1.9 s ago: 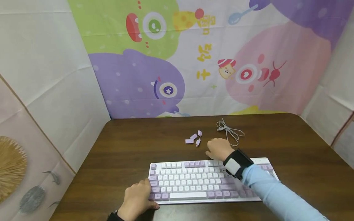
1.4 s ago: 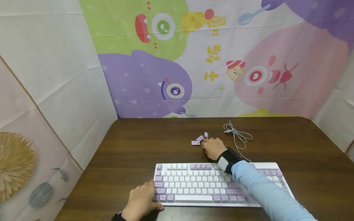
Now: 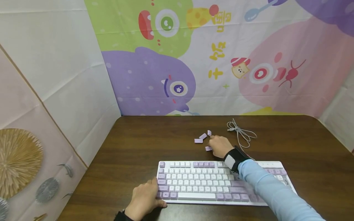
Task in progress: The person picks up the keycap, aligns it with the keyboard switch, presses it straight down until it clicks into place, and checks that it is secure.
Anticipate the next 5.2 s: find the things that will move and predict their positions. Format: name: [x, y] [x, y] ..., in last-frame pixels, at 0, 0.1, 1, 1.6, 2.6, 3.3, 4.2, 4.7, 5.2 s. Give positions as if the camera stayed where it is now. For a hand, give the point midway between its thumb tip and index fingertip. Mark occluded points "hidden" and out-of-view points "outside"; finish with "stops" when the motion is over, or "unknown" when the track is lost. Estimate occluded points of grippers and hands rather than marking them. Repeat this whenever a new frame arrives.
long lilac keycap: [209, 149] [209, 150] [241, 160] [289, 185] [301, 191] [300, 194] stops
left hand: [160, 190] [160, 190] [161, 187] [162, 186] [285, 194] [285, 195] [283, 194] stops
right hand: [210, 147] [210, 148] [234, 156] [272, 177] [290, 189] [290, 193] [289, 194] [289, 190] [293, 193]

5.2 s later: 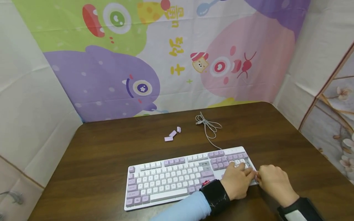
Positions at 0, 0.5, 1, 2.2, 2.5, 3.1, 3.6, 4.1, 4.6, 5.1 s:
left hand: [245, 177] [247, 176] [247, 175] [246, 175] [246, 176] [245, 177] [244, 178] [227, 185] [149, 182] [136, 189]
right hand: [253, 175] [251, 175] [251, 175] [252, 173] [251, 175] [251, 176] [252, 177] [251, 178] [227, 160] [188, 149]

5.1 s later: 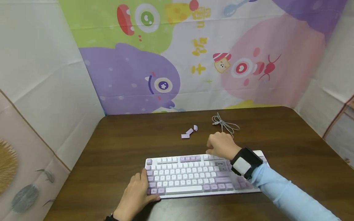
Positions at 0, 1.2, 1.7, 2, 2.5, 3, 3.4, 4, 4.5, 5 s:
long lilac keycap: [185, 136] [183, 136] [184, 143] [185, 145] [190, 147] [208, 147] [242, 147] [270, 164] stops
left hand: [152, 180] [149, 184] [149, 184] [149, 184] [150, 184] [151, 183] [155, 179] [240, 180] [259, 170] [260, 170]
right hand: [205, 148] [183, 139] [185, 141] [185, 142] [189, 144] [204, 146] [235, 145] [263, 163] [265, 165] [266, 166]

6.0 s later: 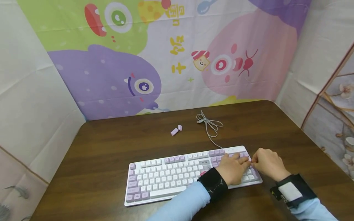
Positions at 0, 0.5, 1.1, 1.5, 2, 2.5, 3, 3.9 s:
long lilac keycap: [251, 161] [250, 162] [250, 162] hidden hidden hidden hidden [245, 156]
right hand: [247, 163] [247, 164] [247, 161] [247, 162] [243, 158] [232, 153] [196, 139] unknown

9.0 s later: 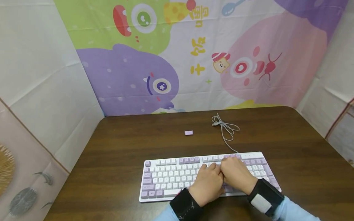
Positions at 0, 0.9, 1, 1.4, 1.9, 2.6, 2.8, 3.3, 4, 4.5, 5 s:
long lilac keycap: [189, 133] [189, 133] [189, 133] [189, 133] [189, 133] [189, 133] [189, 133] [189, 133] [187, 133] [188, 141] [195, 144]
left hand: [219, 179] [215, 180] [215, 181] [214, 180] [155, 183] [147, 189] stops
right hand: [220, 168] [218, 172] [218, 172] [219, 173] [219, 172] [213, 166] [212, 161] [195, 144] [187, 135] [188, 137] [196, 140]

